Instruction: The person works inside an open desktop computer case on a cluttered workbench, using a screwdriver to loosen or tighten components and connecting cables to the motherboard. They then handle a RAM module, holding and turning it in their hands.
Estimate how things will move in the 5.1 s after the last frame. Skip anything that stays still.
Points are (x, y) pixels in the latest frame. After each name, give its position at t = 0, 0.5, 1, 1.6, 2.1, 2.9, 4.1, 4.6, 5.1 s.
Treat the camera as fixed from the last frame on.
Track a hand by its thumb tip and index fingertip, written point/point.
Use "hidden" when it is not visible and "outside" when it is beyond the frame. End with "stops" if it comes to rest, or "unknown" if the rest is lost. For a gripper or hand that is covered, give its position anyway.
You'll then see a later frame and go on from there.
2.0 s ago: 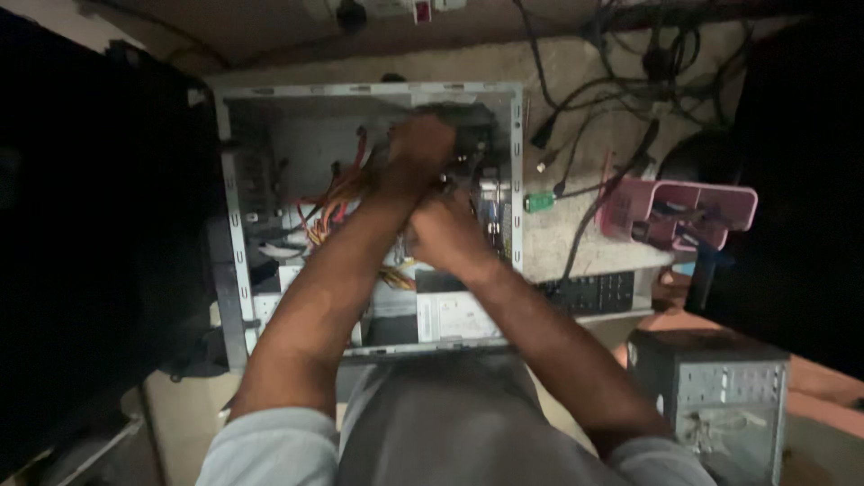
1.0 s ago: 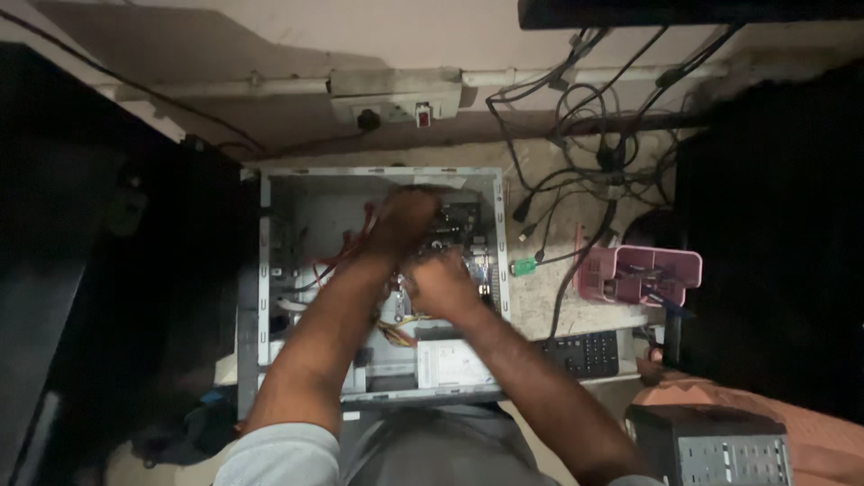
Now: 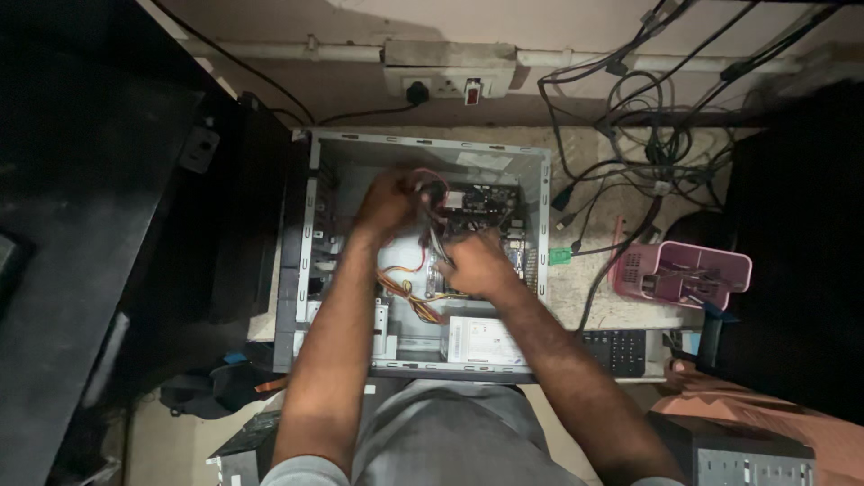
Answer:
thin front-panel wires with small black connectors: (424, 205) (419, 187) (415, 186) (418, 191) (420, 202) (430, 182) (416, 185) (433, 171) (436, 174)
red SATA cable: (427, 174) (425, 165) (419, 164) (406, 157) (392, 159) (423, 155) hidden hidden hidden
left hand: (428, 195)/(433, 186) (407, 171)/(413, 165) (414, 171)/(419, 174) (398, 165)/(403, 160) (385, 191)/(358, 158) (424, 174)/(416, 179) (397, 180)/(401, 181) (432, 177)/(434, 167) (429, 173)/(436, 179)
right hand: (435, 268)/(448, 260) (461, 223)/(467, 208) (410, 204)/(417, 194) (431, 187)/(430, 179) (427, 191)/(425, 187) (430, 191)/(433, 176) (434, 183)/(435, 162) (446, 174)/(443, 167) (444, 179)/(442, 157)

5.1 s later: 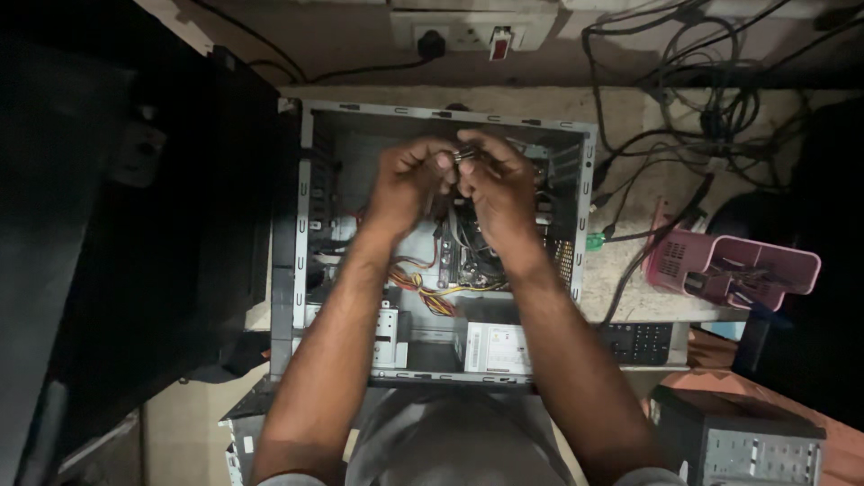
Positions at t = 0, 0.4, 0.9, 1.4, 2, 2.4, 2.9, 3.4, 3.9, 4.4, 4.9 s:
thin front-panel wires with small black connectors: (456, 158) (458, 158) (458, 157) (386, 143) (400, 144) (412, 169) (411, 180) (444, 165) (453, 166) stops
red SATA cable: hidden hidden hidden (405, 222) (404, 174) (385, 239) (399, 236) stops
left hand: (447, 157)/(455, 164) (444, 154)/(449, 164) (446, 153)/(450, 161) (386, 131)/(384, 132) (385, 138)/(387, 150) (417, 154)/(417, 161) (411, 154)/(409, 146) (439, 156)/(443, 158) (445, 160)/(448, 172) stops
right hand: (465, 165)/(464, 137) (466, 168)/(464, 145) (463, 166)/(462, 146) (518, 145)/(518, 125) (430, 193)/(417, 171) (396, 212)/(400, 199) (434, 211)/(422, 193) (473, 192)/(465, 185) (458, 175)/(457, 173) (460, 176)/(460, 169) (468, 169)/(463, 163)

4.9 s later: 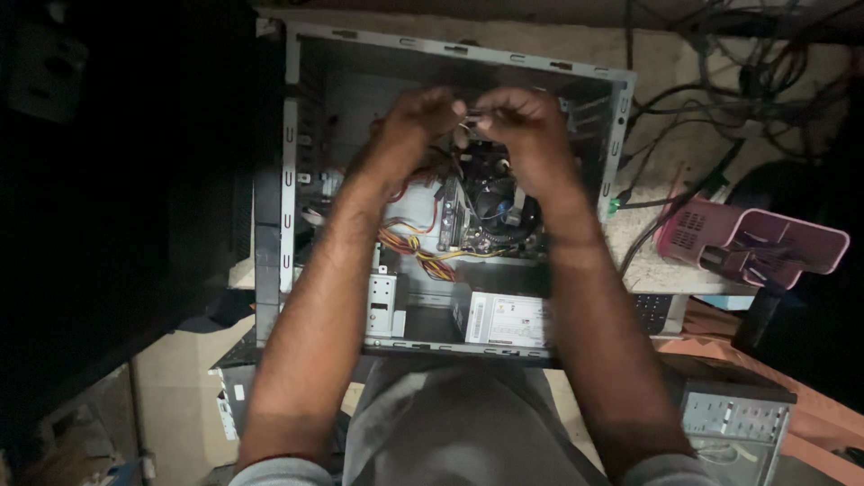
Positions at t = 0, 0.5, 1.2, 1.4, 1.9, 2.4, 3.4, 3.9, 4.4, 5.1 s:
thin front-panel wires with small black connectors: (470, 117) (466, 119) (469, 118) (470, 118) (467, 123) (468, 124) (476, 134) (469, 133) (470, 119) (462, 117)
left hand: (457, 106)/(461, 125) (463, 100)/(468, 119) (462, 99)/(464, 118) (462, 102)/(461, 122) (461, 101)/(458, 123) (458, 114)/(457, 122) (467, 145)/(464, 137) (460, 138)/(456, 130) (459, 112)/(465, 110) (449, 105)/(454, 112)
right hand: (482, 120)/(477, 112) (485, 116)/(478, 105) (491, 116)/(478, 110) (486, 121)/(474, 104) (479, 128)/(473, 108) (481, 126)/(480, 115) (484, 127)/(490, 113) (475, 139)/(477, 121) (481, 120)/(484, 108) (475, 119)/(476, 102)

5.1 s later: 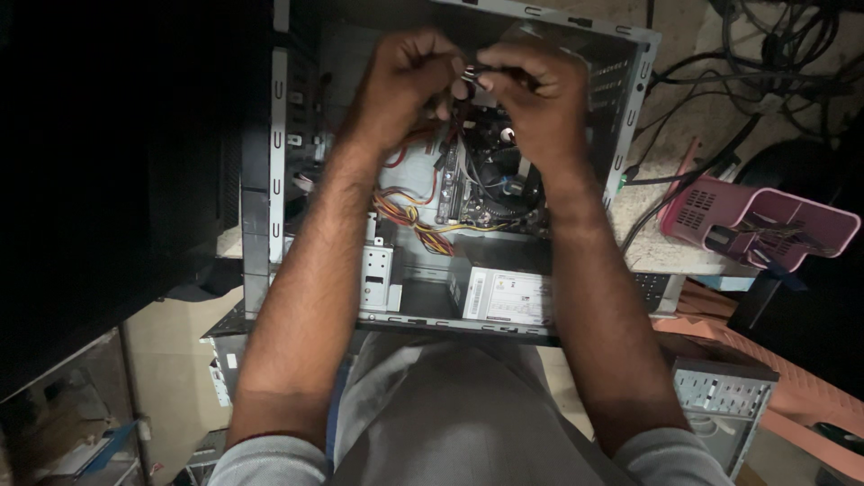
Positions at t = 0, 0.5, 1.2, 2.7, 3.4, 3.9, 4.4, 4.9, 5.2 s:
thin front-panel wires with small black connectors: (470, 77) (480, 72) (472, 74) (472, 61) (476, 65) (480, 65) (485, 65) (486, 54) (484, 54)
left hand: (455, 63)/(461, 71) (479, 78)/(488, 60) (469, 82)/(478, 55) (464, 54)/(468, 55) (465, 59)/(471, 66) (472, 62)/(475, 65) (471, 63)/(479, 70) (473, 51)/(482, 65) (471, 51)/(478, 62)
right hand: (484, 79)/(486, 60) (502, 67)/(500, 62) (489, 80)/(489, 68) (483, 69)/(479, 61) (490, 65)/(485, 48) (493, 64)/(487, 53) (500, 63)/(492, 51) stops

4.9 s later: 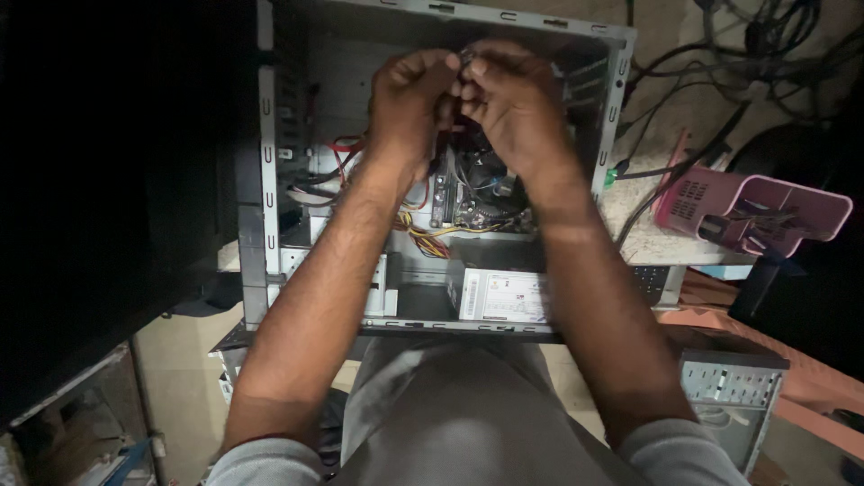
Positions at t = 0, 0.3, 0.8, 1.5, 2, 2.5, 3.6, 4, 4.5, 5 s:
thin front-panel wires with small black connectors: (464, 61) (463, 60) (461, 61) (457, 59) (461, 62) (461, 63) (465, 72) (457, 72) stops
left hand: (452, 59)/(461, 71) (450, 59)/(458, 69) (449, 57)/(459, 71) (446, 59)/(456, 71) (448, 63)/(456, 69) (449, 65)/(452, 67) (463, 75)/(465, 83) (450, 68)/(453, 67) (449, 78)/(457, 61) (446, 74)/(454, 56)
right hand: (483, 65)/(474, 55) (479, 64)/(474, 55) (472, 63)/(468, 61) (470, 67)/(468, 65) (474, 63)/(468, 60) (475, 68)/(473, 55) (481, 70)/(473, 65) (474, 69)/(464, 65) (464, 75)/(456, 77) (464, 74)/(454, 64)

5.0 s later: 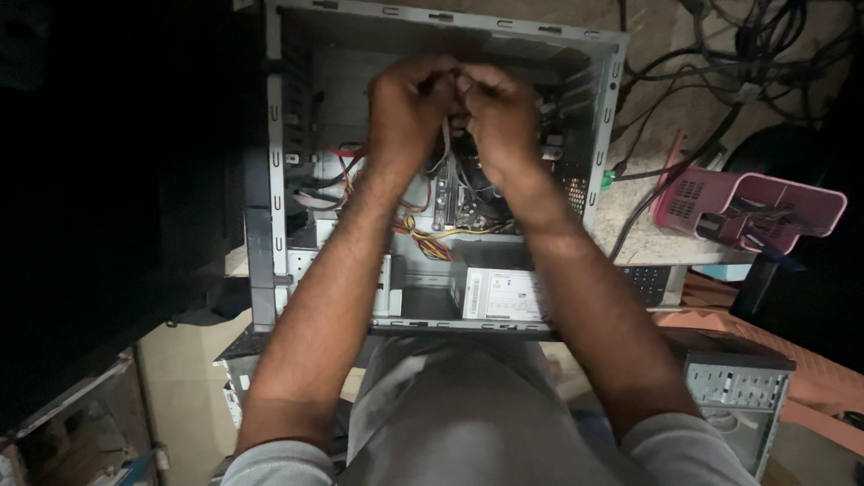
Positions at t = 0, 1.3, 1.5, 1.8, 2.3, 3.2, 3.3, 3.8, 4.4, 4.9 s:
thin front-panel wires with small black connectors: (452, 82) (450, 77) (450, 77) (450, 77) (451, 79) (449, 82) (450, 82) (451, 85) (458, 115) (467, 103)
left hand: (446, 79)/(454, 62) (442, 69)/(447, 53) (441, 72)/(445, 59) (443, 72)/(448, 58) (443, 74)/(448, 58) (444, 74)/(454, 62) (443, 74)/(453, 62) (446, 81)/(456, 67) (448, 96)/(452, 93) (466, 88)/(476, 75)
right hand: (464, 80)/(454, 70) (462, 75)/(453, 65) (461, 73)/(454, 64) (463, 75)/(455, 67) (465, 79)/(459, 69) (465, 81)/(462, 74) (465, 81)/(463, 73) (464, 85)/(459, 76) (458, 100)/(458, 87) (476, 95)/(475, 90)

